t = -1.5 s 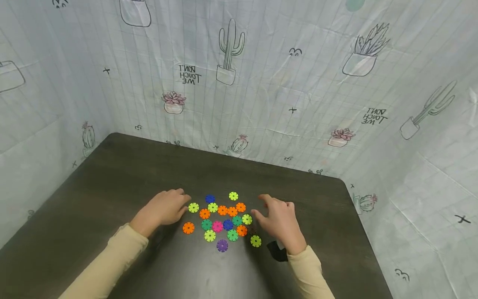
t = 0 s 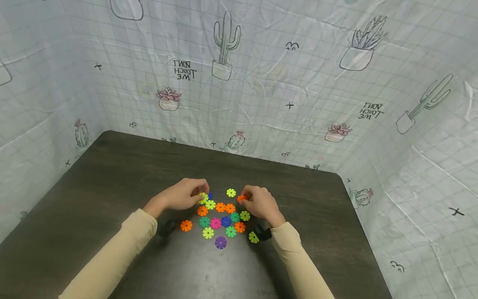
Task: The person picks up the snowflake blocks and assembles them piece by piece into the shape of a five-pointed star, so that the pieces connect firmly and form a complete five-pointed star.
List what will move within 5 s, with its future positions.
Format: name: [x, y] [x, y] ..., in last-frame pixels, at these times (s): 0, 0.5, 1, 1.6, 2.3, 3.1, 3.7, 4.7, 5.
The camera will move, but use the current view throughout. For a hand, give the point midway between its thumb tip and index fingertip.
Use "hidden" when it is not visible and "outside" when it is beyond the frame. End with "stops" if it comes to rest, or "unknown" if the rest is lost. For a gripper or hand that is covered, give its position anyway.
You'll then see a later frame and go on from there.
yellow snowflake block: [203, 198] [218, 179] [227, 190] [229, 193] [230, 196] [226, 194] [212, 179] stops
orange snowflake block: [242, 199] [242, 181] [239, 188] [236, 192] [236, 194] [232, 192] [223, 173] stops
left hand: [215, 196] [227, 177] [236, 186] [238, 191] [238, 193] [234, 190] [223, 175] stops
right hand: [248, 200] [250, 183] [248, 189] [247, 193] [249, 195] [242, 188] [235, 195] stops

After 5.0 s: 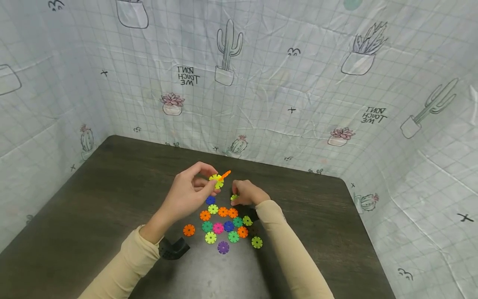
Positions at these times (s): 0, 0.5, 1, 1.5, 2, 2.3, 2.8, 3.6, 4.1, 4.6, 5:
yellow snowflake block: [216, 182] [217, 181] [222, 184] [223, 187] [225, 191] [226, 193] [212, 179] [164, 194] stops
orange snowflake block: [226, 174] [227, 175] [232, 177] [233, 181] [233, 184] [234, 185] [221, 173] [170, 189] stops
yellow snowflake block: [235, 198] [237, 174] [235, 188] [233, 189] [233, 193] [233, 195] [222, 182] [170, 195] stops
left hand: [226, 179] [229, 178] [233, 181] [234, 185] [235, 188] [236, 190] [217, 176] [171, 191] [199, 212] [201, 232] [203, 227]
right hand: [241, 198] [245, 176] [245, 190] [243, 191] [243, 193] [243, 195] [242, 189] [245, 195] [240, 198] [239, 210] [243, 211]

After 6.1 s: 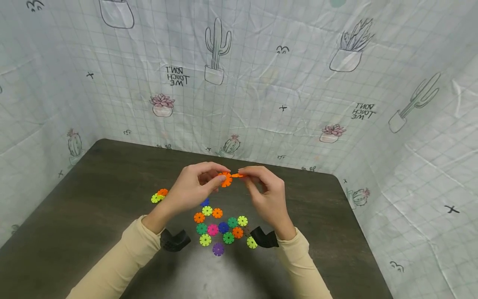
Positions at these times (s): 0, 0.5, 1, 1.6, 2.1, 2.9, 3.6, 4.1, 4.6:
orange snowflake block: [225, 179] [224, 184] [223, 184] [223, 184] [214, 180] [210, 178] [205, 170] [208, 171] [210, 174]
orange snowflake block: [238, 175] [232, 181] [230, 180] [228, 180] [223, 177] [221, 173] [215, 164] [217, 164] [219, 166]
orange snowflake block: [217, 213] [217, 213] [217, 213] [217, 213] [217, 213] [215, 214] [220, 170] [221, 175] [221, 176]
left hand: [236, 176] [235, 181] [231, 181] [230, 181] [223, 177] [221, 173] [218, 166] [220, 167] [221, 169]
right hand: [249, 175] [243, 181] [244, 181] [240, 180] [236, 172] [225, 214] [229, 173] stops

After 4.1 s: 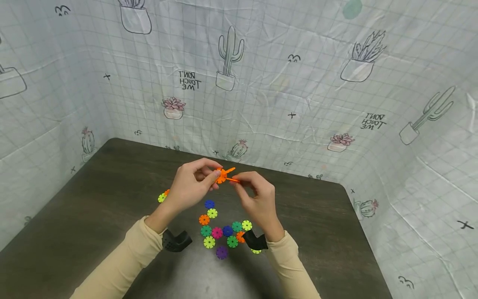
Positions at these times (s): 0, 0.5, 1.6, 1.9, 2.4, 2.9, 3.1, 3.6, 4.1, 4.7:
orange snowflake block: [220, 176] [222, 179] [220, 183] [218, 186] [221, 183] [208, 187] [193, 192] [166, 213] [162, 211] [155, 212]
orange snowflake block: [230, 170] [232, 173] [228, 178] [228, 180] [230, 176] [217, 182] [201, 187] [175, 209] [167, 209] [163, 209]
orange snowflake block: [233, 180] [233, 181] [228, 186] [227, 187] [229, 185] [216, 190] [200, 195] [173, 215] [162, 216] [161, 214]
left hand: [231, 172] [232, 174] [230, 178] [230, 180] [230, 177] [218, 182] [202, 187] [177, 208] [171, 198] [217, 216]
right hand: [241, 182] [240, 182] [237, 186] [237, 187] [237, 185] [238, 189] [246, 188] [248, 191] [250, 193] [256, 227]

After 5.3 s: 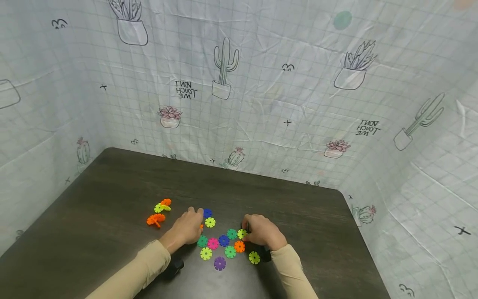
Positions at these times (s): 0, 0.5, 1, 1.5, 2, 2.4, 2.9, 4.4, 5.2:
orange snowflake block: [200, 228] [198, 224] [209, 202] [218, 194] [218, 196] [218, 197] [216, 198] [212, 193] [212, 193]
yellow snowflake block: [242, 234] [242, 237] [230, 203] [230, 192] [230, 192] [228, 193] [225, 195] [222, 189] [221, 187]
green snowflake block: [232, 234] [232, 234] [232, 234] [232, 234] [232, 234] [232, 234] [232, 234] [232, 234] [227, 212]
left hand: [211, 223] [209, 228] [223, 198] [229, 190] [231, 191] [230, 192] [229, 193] [225, 188] [224, 187]
right hand: [250, 234] [252, 234] [241, 203] [243, 190] [242, 190] [241, 191] [239, 192] [237, 219] [237, 212]

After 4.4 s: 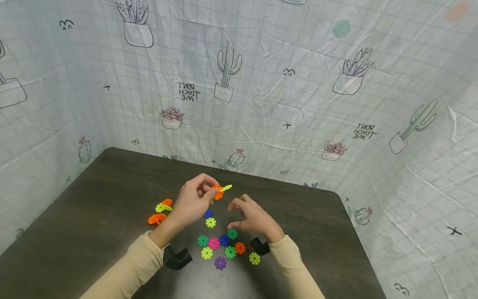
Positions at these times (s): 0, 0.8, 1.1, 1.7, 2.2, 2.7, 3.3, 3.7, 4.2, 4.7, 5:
orange snowflake block: [217, 192] [217, 191] [219, 191] [221, 191] [220, 192] [220, 194] [218, 192] [190, 207] [168, 232] [170, 228] hidden
yellow snowflake block: [226, 188] [226, 186] [228, 185] [229, 186] [228, 186] [228, 188] [227, 188] [198, 210] [174, 235] hidden hidden
green snowflake block: [232, 234] [229, 212] [232, 194] [230, 194] [228, 194] [228, 197] [225, 196] [193, 216] [168, 241] [167, 227] [166, 219]
left hand: [228, 188] [227, 187] [229, 186] [230, 187] [229, 187] [230, 189] [228, 187] [203, 201] [182, 227] [185, 216] [207, 232]
right hand: [238, 219] [237, 212] [240, 197] [239, 196] [238, 195] [237, 196] [233, 198] [240, 194] [239, 197] [237, 201] [229, 204]

